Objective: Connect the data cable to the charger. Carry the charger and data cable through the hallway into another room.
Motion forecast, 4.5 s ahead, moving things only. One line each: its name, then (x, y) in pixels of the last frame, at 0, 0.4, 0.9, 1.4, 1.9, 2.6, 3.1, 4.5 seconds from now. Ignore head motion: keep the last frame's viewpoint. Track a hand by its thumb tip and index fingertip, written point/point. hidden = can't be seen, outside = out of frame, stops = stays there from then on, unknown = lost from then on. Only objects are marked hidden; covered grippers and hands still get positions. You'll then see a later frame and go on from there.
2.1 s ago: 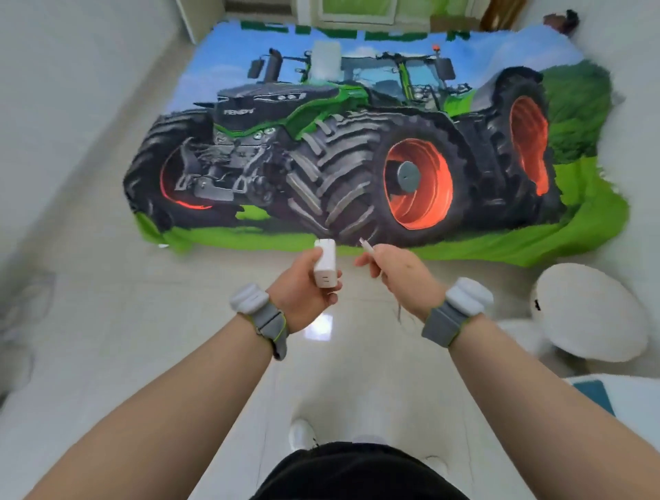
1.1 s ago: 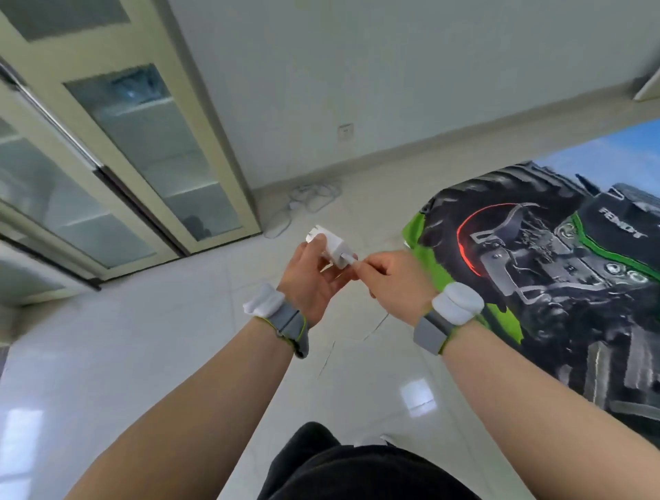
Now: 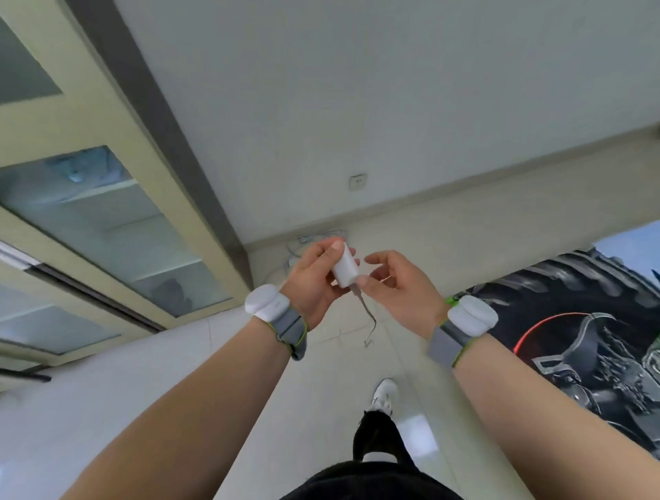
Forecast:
white charger plug: (345, 265) (413, 158) (415, 55) (485, 30) (580, 29) outside outside outside
white data cable: (371, 318) (427, 207) (463, 122) (498, 81) (582, 67) (645, 26) outside outside
left hand: (335, 250)/(343, 248) (403, 133)/(414, 147) (422, 44)/(419, 50) (490, 27)/(486, 39) (583, 33)/(574, 37) outside outside outside
right hand: (354, 279)/(361, 271) (411, 170)/(417, 159) (447, 111)/(447, 113) (501, 91)/(498, 96) (577, 48)/(575, 51) (658, 17)/(654, 19) outside outside

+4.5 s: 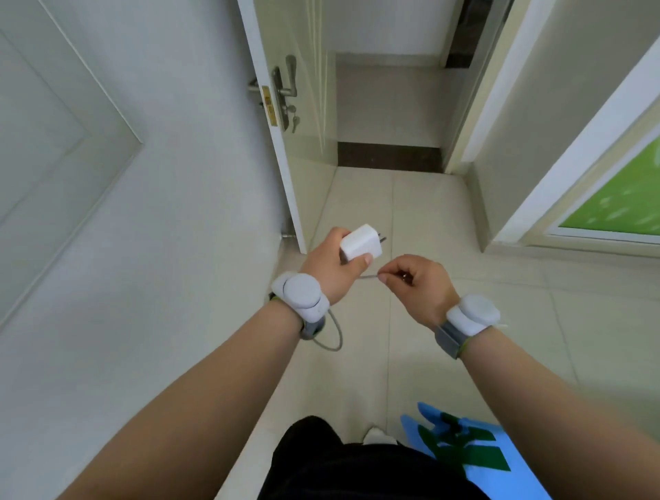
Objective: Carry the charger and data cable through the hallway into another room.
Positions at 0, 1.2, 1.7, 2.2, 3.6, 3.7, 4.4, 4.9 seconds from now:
white charger plug: (361, 243) (408, 57) (407, 20) outside outside outside outside outside
white data cable: (338, 340) (417, 71) (387, 61) (406, 8) outside outside outside outside
left hand: (365, 255)/(349, 242) (414, 61)/(406, 59) (413, 23)/(405, 22) outside outside outside outside outside
right hand: (382, 279)/(378, 281) (424, 71)/(423, 76) (413, 30)/(412, 34) (423, 8)/(423, 16) outside outside outside outside

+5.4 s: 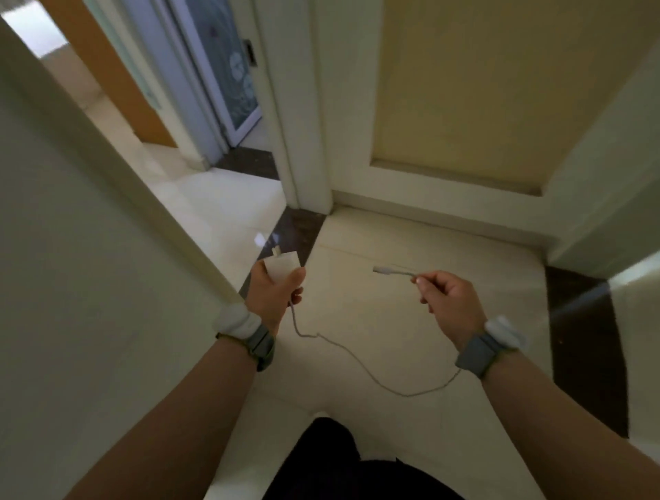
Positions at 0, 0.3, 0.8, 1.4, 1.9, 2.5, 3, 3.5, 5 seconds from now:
white charger plug: (282, 266) (244, 219) (214, 154) (171, 125) (99, 110) (22, 86) outside outside outside
white data cable: (379, 385) (330, 309) (294, 193) (251, 124) (181, 103) (113, 85) (49, 77) outside outside
left hand: (303, 269)/(284, 264) (261, 218)/(245, 216) (230, 150)/(213, 151) (184, 118)/(167, 124) (112, 105)/(97, 111) (36, 83)/(22, 88) outside outside outside
right hand: (421, 282)/(413, 284) (360, 201)/(354, 207) (302, 118)/(298, 124) (236, 71)/(234, 75) (148, 57)/(146, 55) (79, 42)/(78, 46) (17, 42)/(19, 47) outside outside

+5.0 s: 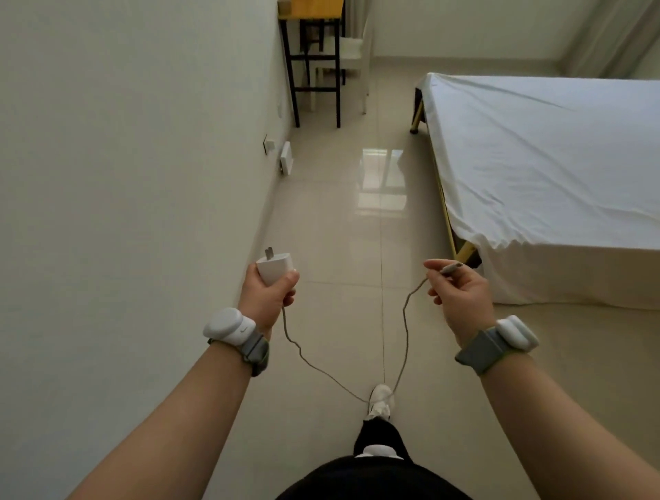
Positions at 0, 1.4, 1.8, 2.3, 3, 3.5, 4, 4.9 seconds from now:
white charger plug: (274, 268) (318, 53) (336, 31) outside outside outside outside outside
white data cable: (367, 402) (358, 93) (375, 54) (369, 28) (403, 2) outside outside outside
left hand: (293, 274)/(275, 265) (327, 54)/(318, 53) (345, 31)/(336, 30) (348, 1)/(340, 1) outside outside outside outside
right hand: (431, 275)/(424, 269) (382, 46)/(379, 40) (390, 20)/(387, 15) outside outside outside outside outside

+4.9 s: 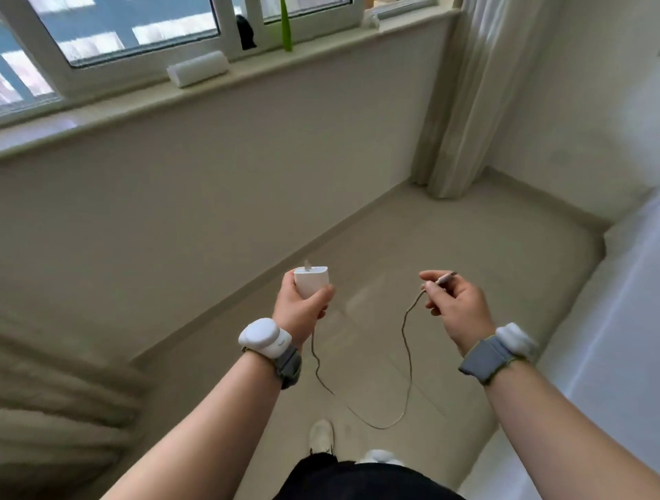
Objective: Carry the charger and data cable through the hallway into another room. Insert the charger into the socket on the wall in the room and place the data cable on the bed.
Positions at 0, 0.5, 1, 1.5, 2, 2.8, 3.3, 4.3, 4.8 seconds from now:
white charger plug: (311, 280) (407, 195) (499, 143) (536, 94) (607, 94) outside outside (656, 173) (642, 187)
white data cable: (379, 428) (429, 273) (531, 216) (552, 149) (610, 142) outside outside outside outside
left hand: (331, 293)/(315, 277) (418, 206)/(406, 199) (508, 153)/(494, 151) (543, 103)/(533, 101) (610, 104)/(601, 102) outside/(654, 77) outside (650, 177)/(641, 183) (638, 189)/(630, 195)
right hand: (427, 287)/(420, 280) (506, 233)/(500, 224) (592, 171)/(585, 165) (614, 121)/(610, 116) outside outside outside outside outside

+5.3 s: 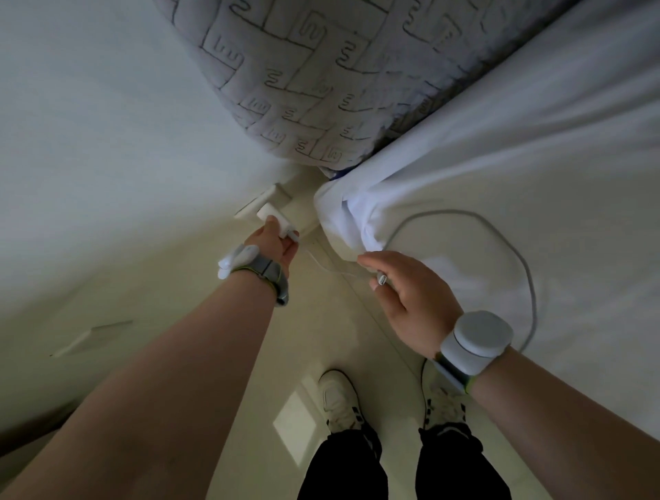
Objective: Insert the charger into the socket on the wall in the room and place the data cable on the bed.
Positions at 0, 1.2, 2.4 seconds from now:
white data cable: (526, 268) (558, 227) (571, 292)
left hand: (273, 218)/(282, 225) (477, 301)/(468, 277) (478, 252)/(466, 227)
right hand: (376, 279)/(359, 258) (515, 276)/(507, 239) (587, 241)/(593, 205)

